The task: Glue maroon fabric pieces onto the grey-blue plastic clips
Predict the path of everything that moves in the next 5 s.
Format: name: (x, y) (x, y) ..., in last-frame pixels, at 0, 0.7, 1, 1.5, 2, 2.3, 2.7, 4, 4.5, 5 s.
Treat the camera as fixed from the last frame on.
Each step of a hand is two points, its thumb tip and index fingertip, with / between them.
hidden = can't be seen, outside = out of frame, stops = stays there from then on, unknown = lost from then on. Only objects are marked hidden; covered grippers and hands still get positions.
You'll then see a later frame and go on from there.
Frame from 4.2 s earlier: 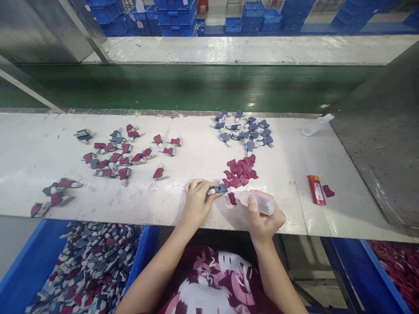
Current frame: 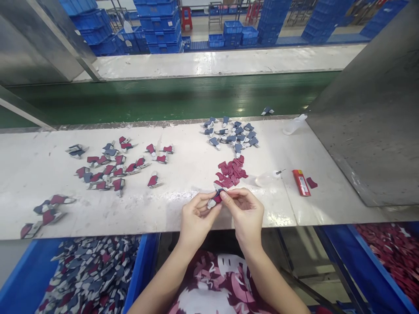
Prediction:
grey-blue plastic clip: (217, 198) (221, 196) (221, 199) (224, 200) (226, 198) (226, 198) (224, 198) (219, 204) (192, 187) (165, 163)
maroon fabric piece: (219, 196) (223, 199) (223, 201) (226, 201) (229, 200) (229, 202) (227, 200) (218, 200) (194, 185) (165, 162)
left hand: (222, 206)/(217, 197) (222, 205)/(220, 198) (221, 205)/(220, 200) (226, 209)/(227, 200) (226, 207)/(225, 199) (227, 208)/(226, 201) (224, 206)/(222, 200) (216, 200)/(219, 199) (193, 185)/(193, 181) (170, 136)/(170, 133)
right hand: (222, 194)/(227, 195) (226, 199)/(232, 200) (225, 200)/(230, 195) (232, 196)/(223, 194) (229, 202)/(222, 193) (228, 201)/(221, 195) (224, 202)/(219, 191) (220, 203)/(216, 202) (222, 198)/(220, 189) (253, 182)/(254, 178)

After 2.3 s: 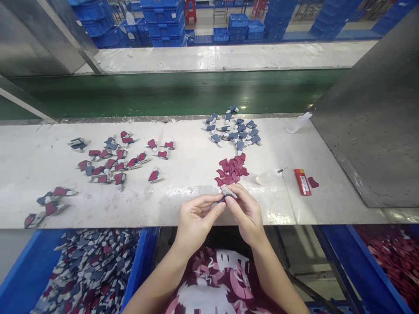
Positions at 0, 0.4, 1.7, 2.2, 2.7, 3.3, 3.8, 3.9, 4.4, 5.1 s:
translucent glue bottle with nozzle: (267, 177) (267, 177) (267, 177) (267, 177) (267, 177) (274, 178) (276, 206) (269, 206) (240, 196) (240, 194)
grey-blue plastic clip: (226, 194) (224, 194) (219, 200) (192, 183) (165, 159) stops
maroon fabric piece: (228, 198) (227, 197) (218, 196) (195, 181) (166, 158) stops
grey-blue plastic clip: (232, 110) (232, 110) (232, 110) (232, 110) (232, 110) (203, 93) (213, 185) (212, 187) (209, 189) (209, 190)
left hand: (227, 204)/(226, 197) (223, 202)/(222, 196) (216, 196)/(219, 195) (193, 180)/(193, 177) (171, 131)/(171, 128) (192, 111)/(192, 106) (212, 189)/(211, 180) (212, 193)/(212, 182) (211, 194)/(210, 190) (213, 196)/(210, 191)
right hand: (228, 197)/(222, 191) (224, 199)/(219, 187) (220, 199)/(216, 198) (222, 195)/(220, 186) (254, 180)/(255, 176) (253, 180)/(263, 175) (255, 196)/(266, 187) (251, 199)/(255, 186) (227, 191)/(232, 187) (228, 190)/(232, 186)

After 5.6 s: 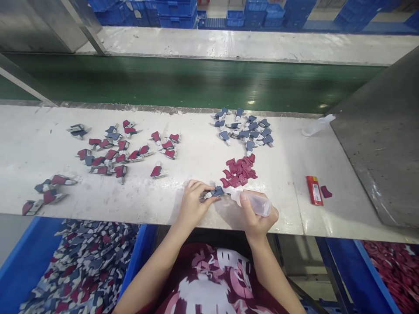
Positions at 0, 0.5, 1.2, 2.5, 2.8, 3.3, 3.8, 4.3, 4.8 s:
translucent glue bottle with nozzle: (253, 202) (250, 203) (240, 202) (257, 198) (251, 198) (259, 197) (280, 180) stops
maroon fabric piece: hidden hidden hidden hidden hidden hidden hidden (242, 182) (214, 191)
left hand: (219, 198)/(215, 191) (218, 196)/(216, 192) (216, 196)/(216, 191) (219, 197)/(215, 191) (218, 196)/(216, 191) (219, 197)/(215, 191) (217, 196)/(215, 190) (211, 191)/(212, 185) (210, 192)/(211, 185)
right hand: (243, 195)/(242, 195) (238, 196)/(238, 196) (228, 196)/(230, 192) (245, 190)/(249, 188) (237, 192)/(244, 192) (247, 190)/(254, 188) (275, 183)/(309, 180) (244, 179)/(243, 180) (219, 190)/(219, 188)

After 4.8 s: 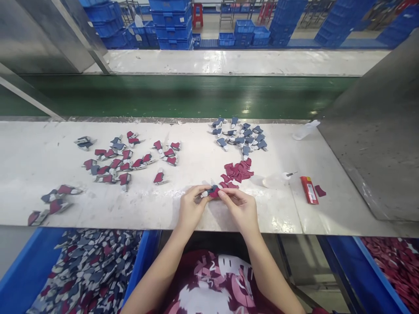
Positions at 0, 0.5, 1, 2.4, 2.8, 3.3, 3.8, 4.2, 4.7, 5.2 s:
grey-blue plastic clip: (211, 190) (211, 193) (217, 191) (225, 193) (228, 191) (228, 193) (227, 199) (229, 205) (214, 202) (174, 175)
maroon fabric piece: (215, 194) (213, 193) (219, 194) (228, 194) (229, 194) (229, 195) (228, 195) (229, 201) (213, 200) (173, 174)
left hand: (210, 196)/(211, 189) (213, 198)/(211, 190) (217, 198)/(216, 191) (225, 200)/(225, 194) (226, 202)/(228, 195) (228, 201)/(227, 195) (223, 199)/(226, 192) (227, 201)/(232, 202) (209, 194)/(209, 201) (145, 153)/(150, 156)
right hand: (219, 193)/(219, 191) (218, 191)/(217, 192) (222, 195)/(222, 196) (228, 196)/(225, 183) (232, 192)/(229, 186) (231, 192)/(227, 190) (225, 206)/(230, 189) (228, 205)/(228, 201) (223, 205)/(221, 199) (273, 187)/(275, 182)

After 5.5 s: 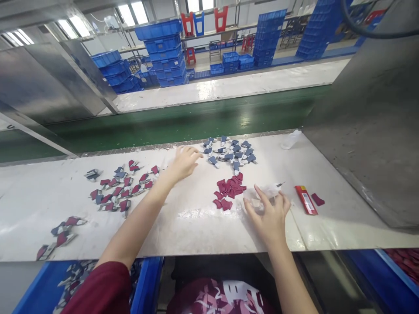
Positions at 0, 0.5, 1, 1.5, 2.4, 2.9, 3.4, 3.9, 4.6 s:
translucent glue bottle with nozzle: (266, 193) (274, 206) (268, 227) (232, 224) (233, 222) (233, 227) (220, 226) (220, 222) (254, 198)
grey-blue plastic clip: (213, 160) (209, 162) (209, 216) stops
left hand: (195, 163)/(201, 159) (212, 167)/(212, 163) (210, 218)/(208, 214) stops
right hand: (247, 199)/(254, 187) (257, 204)/(271, 196) (253, 218)/(262, 208) (220, 220)/(224, 211) (224, 217)/(226, 211) (226, 221)/(226, 216) (216, 222)/(215, 215) (218, 218)/(216, 211) (259, 198)/(282, 192)

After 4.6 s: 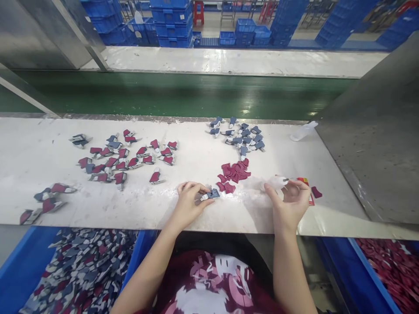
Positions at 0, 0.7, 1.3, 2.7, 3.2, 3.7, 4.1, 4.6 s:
grey-blue plastic clip: (211, 194) (201, 188) (211, 190) (215, 192) (215, 194) (228, 200) (230, 199) (231, 198)
maroon fabric piece: (229, 188) (228, 187) (220, 193) (218, 195) (218, 195) (232, 203) stops
left hand: (212, 198)/(209, 194) (202, 193)/(198, 184) (210, 196)/(208, 185) (215, 201)/(213, 191) (216, 201)/(212, 192) (229, 209)/(226, 197) (229, 205)/(227, 194) (232, 205)/(230, 195)
right hand: (265, 184)/(289, 181) (226, 188)/(229, 185) (224, 196)/(220, 190) (222, 199)/(220, 193) (222, 203)/(218, 195) (238, 197)/(226, 195) (245, 199)/(229, 190) (236, 201)/(230, 191)

